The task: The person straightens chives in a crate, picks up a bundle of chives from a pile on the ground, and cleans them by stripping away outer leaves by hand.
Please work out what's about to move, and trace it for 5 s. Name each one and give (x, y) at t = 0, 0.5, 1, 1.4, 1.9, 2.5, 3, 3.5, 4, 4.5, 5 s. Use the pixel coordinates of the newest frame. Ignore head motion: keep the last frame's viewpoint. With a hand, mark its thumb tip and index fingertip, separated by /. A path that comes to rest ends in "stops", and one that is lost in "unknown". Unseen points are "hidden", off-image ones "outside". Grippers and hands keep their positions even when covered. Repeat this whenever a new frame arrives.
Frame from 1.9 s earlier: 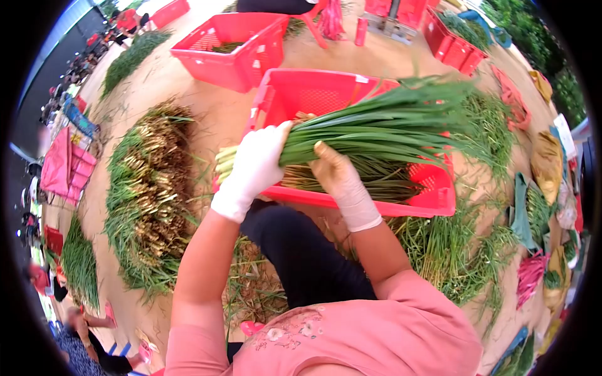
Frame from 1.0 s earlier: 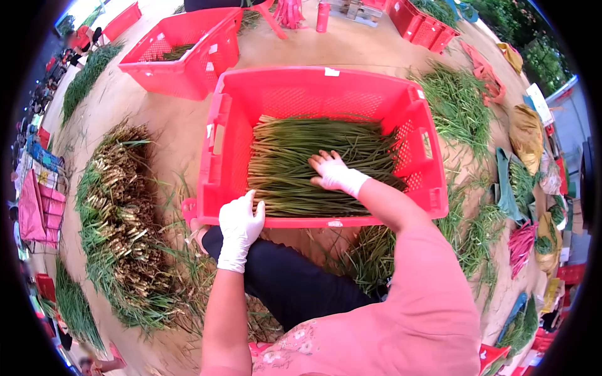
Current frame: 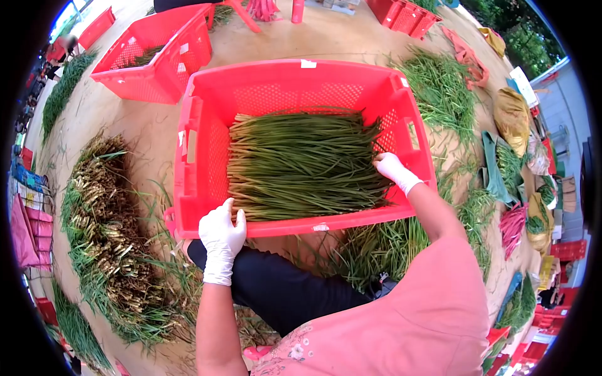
bundle of cleaned chives: (303, 172) (299, 171) (300, 173) (289, 168) stops
right hand: (373, 164)/(375, 164) (344, 163)/(344, 150) (364, 186)/(361, 185) (350, 190)/(348, 185) (324, 193)/(325, 190) (324, 187)/(321, 186) (325, 168)/(328, 164) (376, 257)/(373, 256) (294, 192)/(279, 169) (160, 244)/(158, 234) (98, 264)/(87, 247)

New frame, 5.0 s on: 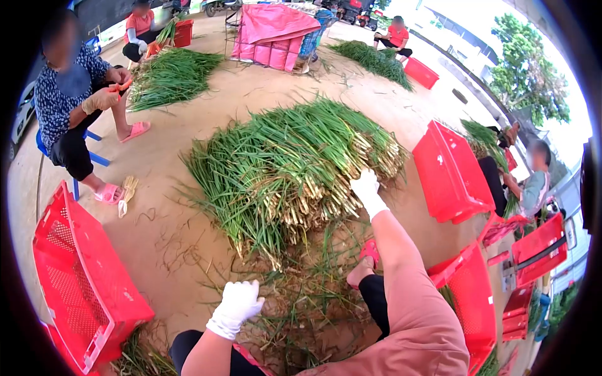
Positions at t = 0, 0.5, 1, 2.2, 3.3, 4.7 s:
bundle of chives with muddy stems: hidden hidden (318, 155) (333, 169) (361, 153) (408, 159)
left hand: (263, 300)/(254, 286) (266, 300)/(260, 286) (267, 301)/(262, 286) (342, 192)/(341, 192) (305, 180)/(327, 199) (322, 180)/(324, 202)
right hand: (353, 182)/(364, 167) (342, 178)/(350, 169) (336, 179)/(342, 176) (356, 182)/(356, 183) (379, 182)/(379, 183) (436, 196)/(426, 193)

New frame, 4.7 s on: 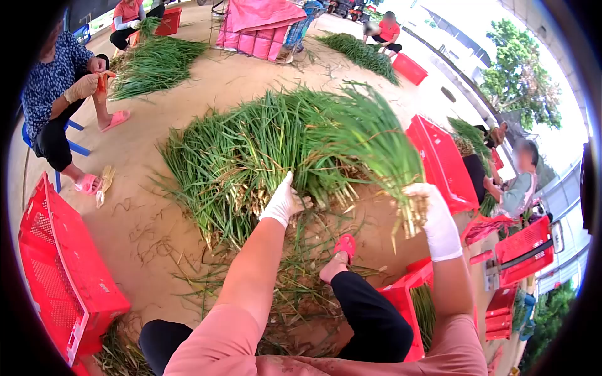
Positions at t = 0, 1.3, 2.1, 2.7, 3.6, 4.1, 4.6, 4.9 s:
bundle of chives with muddy stems: (381, 150) (244, 320) (244, 285) (163, 306) (172, 324) (169, 322) (170, 329) (168, 337)
left hand: (291, 171)/(295, 193) (230, 358)/(245, 329) (271, 366)/(250, 337) (194, 341)/(178, 328) (130, 366)/(125, 353) (126, 362)/(124, 352) outside/(127, 364) outside/(131, 370)
right hand: (410, 191)/(399, 188) outside/(304, 370) (250, 366)/(249, 321) (275, 349)/(280, 328) (314, 325)/(309, 316) (315, 324)/(312, 317) (303, 337)/(305, 333) (289, 345)/(289, 343)

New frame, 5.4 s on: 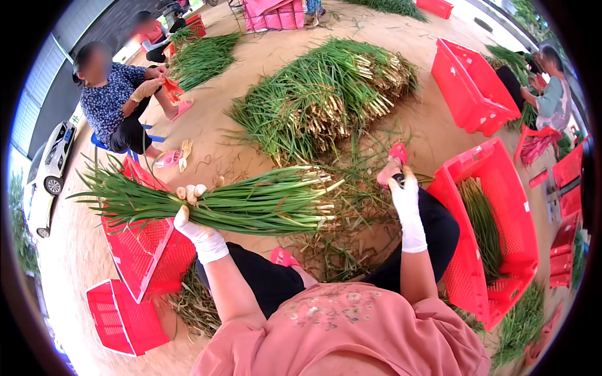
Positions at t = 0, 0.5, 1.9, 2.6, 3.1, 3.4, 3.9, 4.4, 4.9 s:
bundle of chives with muddy stems: (224, 206) (227, 211) (235, 220) (209, 228) (212, 228) (211, 228) (225, 220) (227, 220) (231, 223)
left hand: (185, 210)/(184, 200) (199, 223)/(194, 212) (187, 229)/(184, 216) (164, 247)/(159, 235) (174, 244)/(167, 233) (170, 245)/(167, 231) (169, 230)/(167, 217) (173, 228)/(169, 215) (171, 226)/(172, 211)
right hand: (390, 179)/(396, 173) (349, 191)/(347, 198) (331, 201)/(323, 193) (380, 187)/(384, 186) (315, 206)/(310, 197) (364, 184)/(363, 180) (335, 200)/(322, 187) (349, 198)/(340, 198) (326, 218)/(315, 215)

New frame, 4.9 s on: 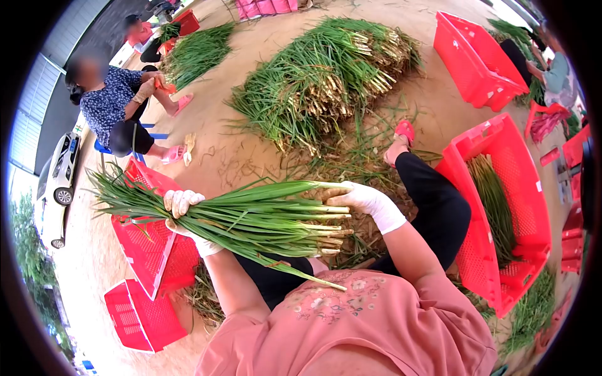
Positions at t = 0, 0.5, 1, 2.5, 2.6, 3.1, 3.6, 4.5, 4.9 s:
bundle of chives with muddy stems: (229, 215) (230, 212) (217, 213) (216, 204) (215, 206) (214, 208) (217, 209) (212, 205) (222, 201)
left hand: (169, 224)/(169, 209) (178, 218)/(180, 206) (168, 227)/(167, 215) (163, 221)/(160, 207) (164, 224)/(160, 210) (160, 227)/(157, 213) (164, 229)/(162, 214) (154, 227)/(151, 212) (164, 214)/(164, 204)
right hand: (327, 204)/(317, 200) (325, 186)/(322, 182) (389, 178)/(394, 173) (333, 183)/(327, 181) (333, 184)/(327, 181) (337, 181)/(328, 180) (331, 188)/(327, 182) (327, 187)/(313, 172) (336, 198)/(330, 197)

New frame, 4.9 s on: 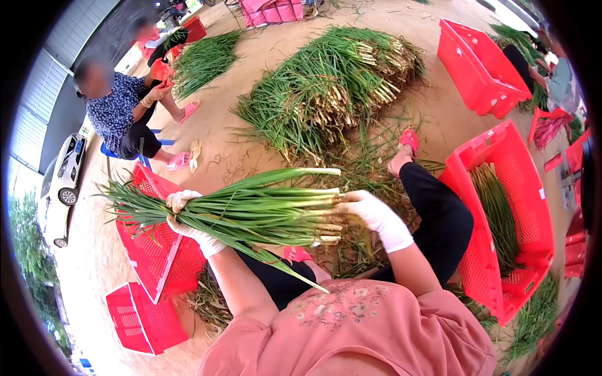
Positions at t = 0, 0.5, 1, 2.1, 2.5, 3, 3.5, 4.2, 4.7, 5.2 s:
bundle of chives with muddy stems: (228, 209) (223, 202) (226, 210) (246, 209) (242, 208) (246, 208) (249, 209) (235, 211) (230, 208) (241, 206)
left hand: (170, 220)/(170, 210) (168, 211)/(169, 204) (170, 218)/(171, 215) (197, 204)/(204, 199) (187, 210)/(193, 206) (191, 204)/(199, 200) (192, 206)/(199, 202) (187, 208)/(189, 203) (170, 210)/(176, 206) (177, 206)/(187, 198)
right hand: (339, 208)/(334, 206) (333, 196)/(338, 181) (354, 188)/(349, 183) (347, 186)/(341, 191) (359, 190)/(355, 190) (341, 192)/(334, 189) (347, 191)/(344, 187) (328, 203)/(330, 200) (341, 201)/(335, 192) (325, 196)/(315, 188)

